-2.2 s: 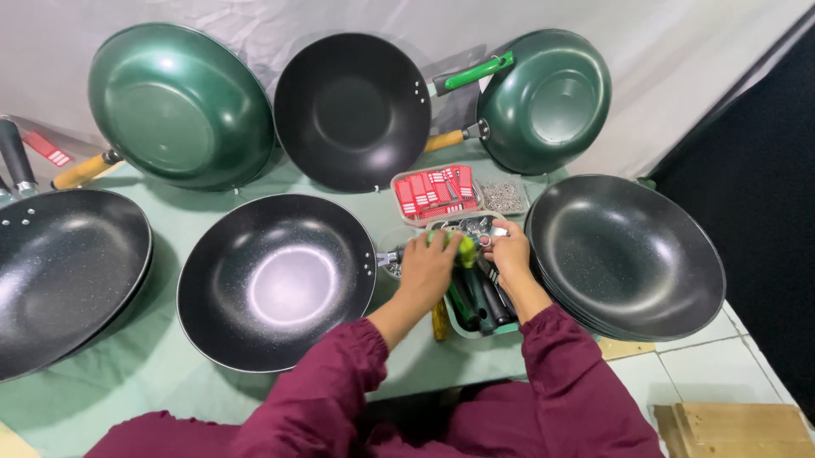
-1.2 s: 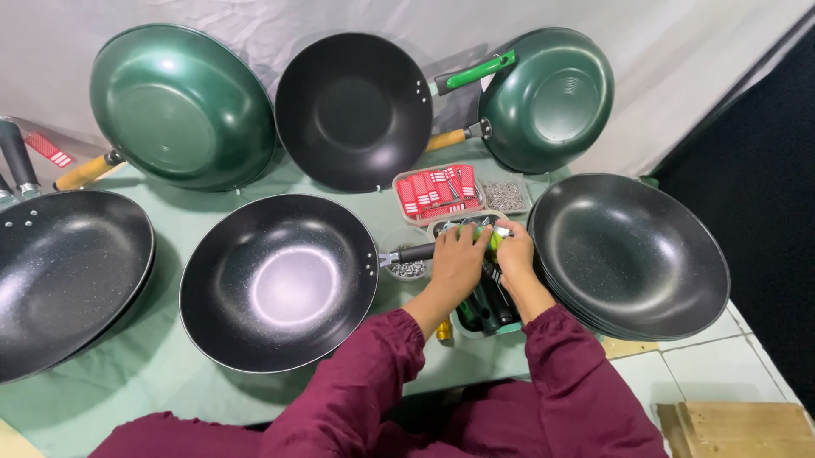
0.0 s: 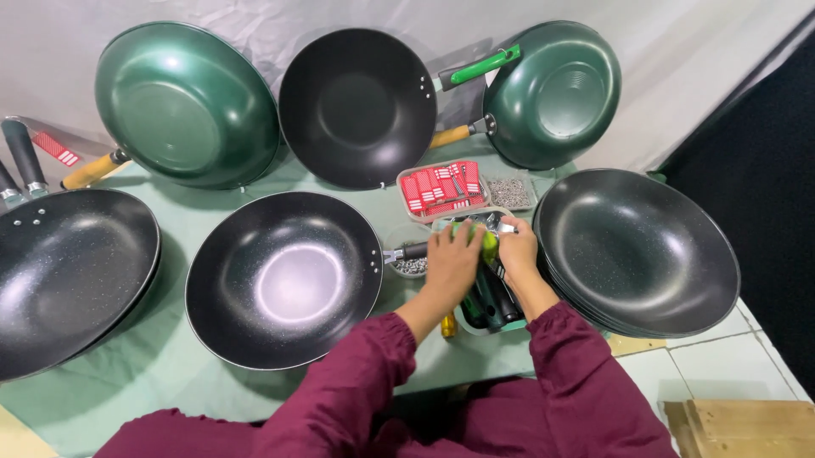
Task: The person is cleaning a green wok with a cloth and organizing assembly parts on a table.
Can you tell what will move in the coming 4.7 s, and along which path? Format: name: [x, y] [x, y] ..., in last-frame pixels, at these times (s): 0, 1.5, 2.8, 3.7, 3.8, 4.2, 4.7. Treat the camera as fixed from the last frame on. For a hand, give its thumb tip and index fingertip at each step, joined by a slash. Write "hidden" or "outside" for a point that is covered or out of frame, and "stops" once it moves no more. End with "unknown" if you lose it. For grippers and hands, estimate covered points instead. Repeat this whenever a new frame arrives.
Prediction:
yellow-green cleaning cloth: [484, 240] [502, 228] [471, 242] [400, 257] [394, 265] [374, 299] [319, 231]
left hand: [474, 242]/[481, 229] [497, 235]/[490, 226] [461, 244]/[466, 231] [395, 273]/[403, 263] [390, 287]/[400, 278] [361, 315]/[374, 297] [324, 249]/[331, 229]

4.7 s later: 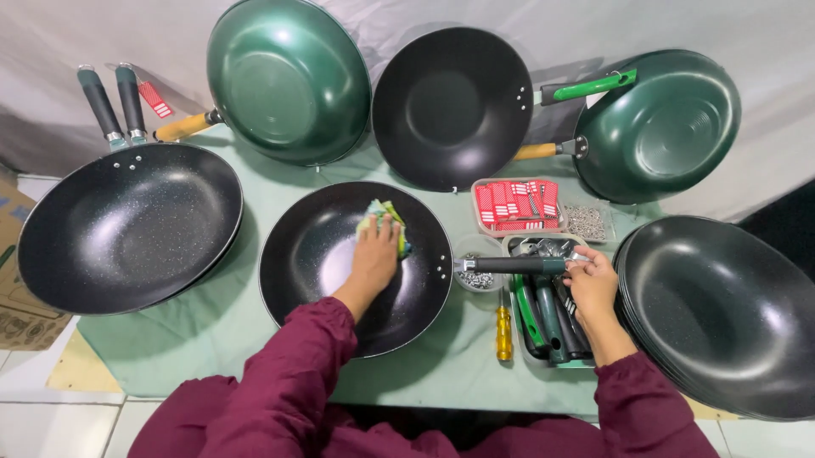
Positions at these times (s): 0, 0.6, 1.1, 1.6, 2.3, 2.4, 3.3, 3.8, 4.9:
yellow-green cleaning cloth: [385, 225] [350, 300] [431, 285] [396, 201] [325, 284] [351, 312] [340, 242] [421, 318] [339, 185]
left hand: [387, 244]/[396, 225] [345, 300]/[345, 302] [415, 302]/[429, 290] [407, 222]/[412, 216] [336, 285]/[336, 286] [347, 302]/[349, 307] [348, 253]/[353, 249] [412, 336]/[417, 321] [325, 191]/[328, 178]
right hand: [571, 264]/[577, 249] [573, 265]/[578, 250] [576, 267]/[576, 252] [579, 265]/[568, 253] [579, 268]/[567, 256] [579, 268]/[567, 256] [577, 267]/[565, 256] [579, 266]/[567, 256] [541, 262]/[558, 248]

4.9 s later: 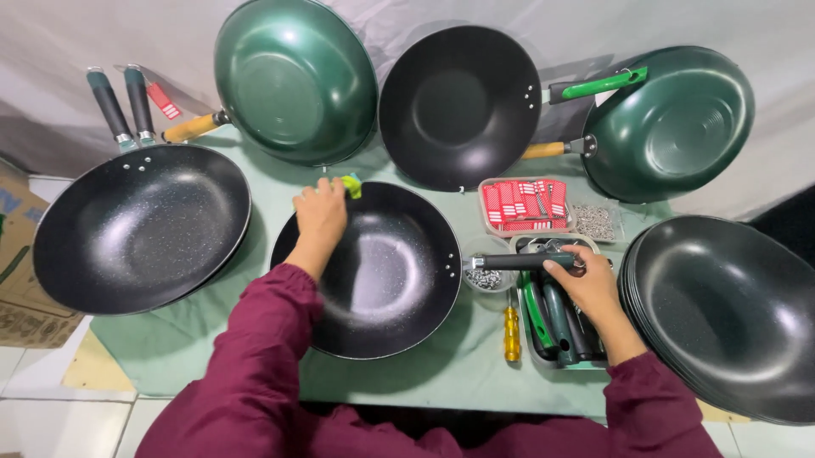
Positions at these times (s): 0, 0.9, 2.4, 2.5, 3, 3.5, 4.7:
yellow-green cleaning cloth: [346, 187] [299, 300] [451, 239] [451, 238] [463, 250] [468, 261] [580, 261]
left hand: [333, 192]/[336, 180] [300, 317]/[302, 305] [469, 261]/[473, 245] [463, 255]/[468, 235] [462, 260]/[466, 242] [467, 281]/[472, 276] [577, 278]/[588, 266]
right hand: [549, 264]/[566, 250] [547, 263]/[564, 252] [546, 263]/[563, 251] [546, 265]/[564, 252] [545, 263]/[563, 251] [544, 268]/[563, 255] [611, 246]/[584, 245]

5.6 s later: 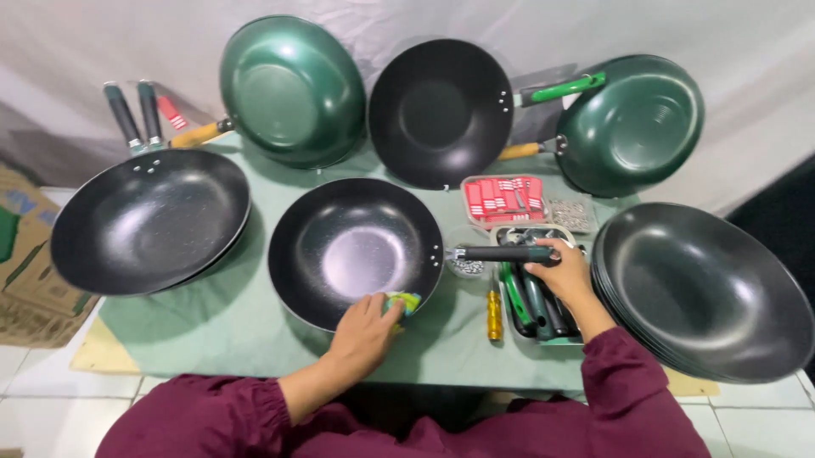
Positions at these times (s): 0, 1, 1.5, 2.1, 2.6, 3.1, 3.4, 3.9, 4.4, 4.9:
green wok with black interior and dark handle: [355, 257] [353, 227] [378, 223] [382, 274] stops
yellow-green cleaning cloth: [401, 304] [338, 166] [375, 121] [377, 171] [383, 235] [379, 209] [345, 215] [346, 264] [408, 237] [340, 218]
left hand: [399, 329]/[398, 305] [341, 177]/[338, 161] [385, 131]/[380, 124] [375, 167]/[364, 163] [374, 239]/[381, 216] [382, 222]/[386, 201] [348, 223]/[345, 205] [341, 279]/[352, 258] [402, 248]/[414, 229] [334, 227]/[332, 215]
right hand: [527, 268]/[536, 246] [556, 248]/[565, 224] [574, 221]/[585, 223] [555, 226]/[560, 236] [561, 228]/[566, 235] [563, 230]/[576, 239] stops

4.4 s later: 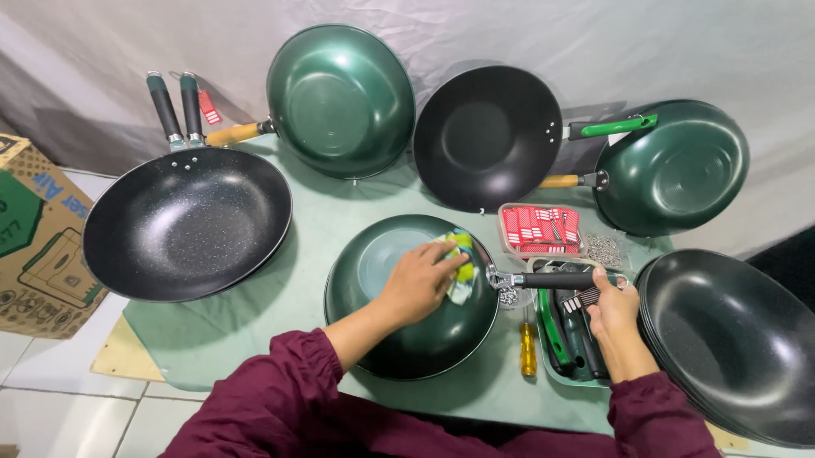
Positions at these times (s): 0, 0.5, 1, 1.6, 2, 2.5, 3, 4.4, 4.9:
yellow-green cleaning cloth: [458, 263] [380, 234] [391, 298] [442, 242] [382, 229] [367, 278] [451, 279] [352, 270] [427, 296]
left hand: [450, 274]/[466, 257] [374, 242]/[372, 229] [384, 299]/[380, 274] [433, 254]/[448, 233] [376, 235]/[375, 219] [363, 280]/[347, 273] [441, 317]/[466, 284] [350, 283]/[340, 264] [430, 334]/[442, 295]
right hand: [600, 272]/[612, 279] [603, 268]/[614, 276] [600, 261]/[617, 271] [599, 266]/[613, 275] [599, 261]/[617, 271] [603, 260]/[623, 271] [597, 270]/[617, 276] [587, 257]/[614, 267] [588, 259]/[618, 269]

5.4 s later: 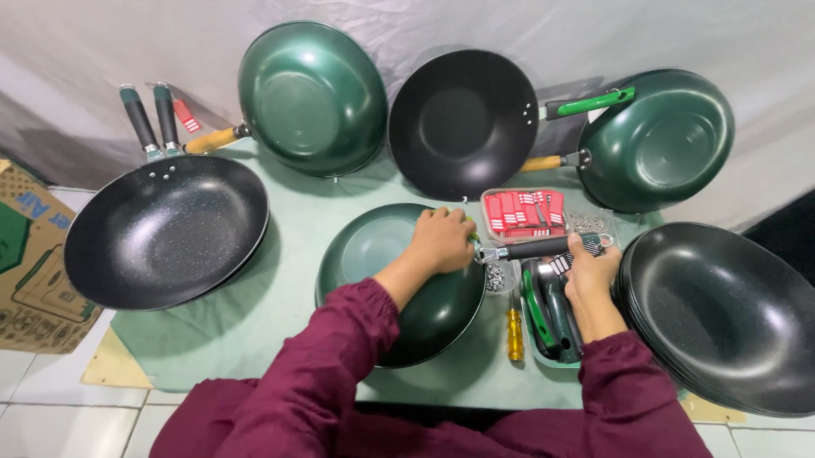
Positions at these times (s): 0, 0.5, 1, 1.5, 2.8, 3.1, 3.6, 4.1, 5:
yellow-green cleaning cloth: [472, 234] [424, 200] [343, 229] [339, 286] [464, 202] [407, 193] [336, 233] [338, 292] [469, 250]
left hand: [468, 245]/[471, 232] [418, 201]/[421, 196] [336, 235]/[335, 225] [350, 308]/[328, 280] [460, 205]/[460, 203] [398, 194]/[399, 188] [332, 241]/[330, 232] [352, 315]/[326, 289] [473, 293]/[491, 267]

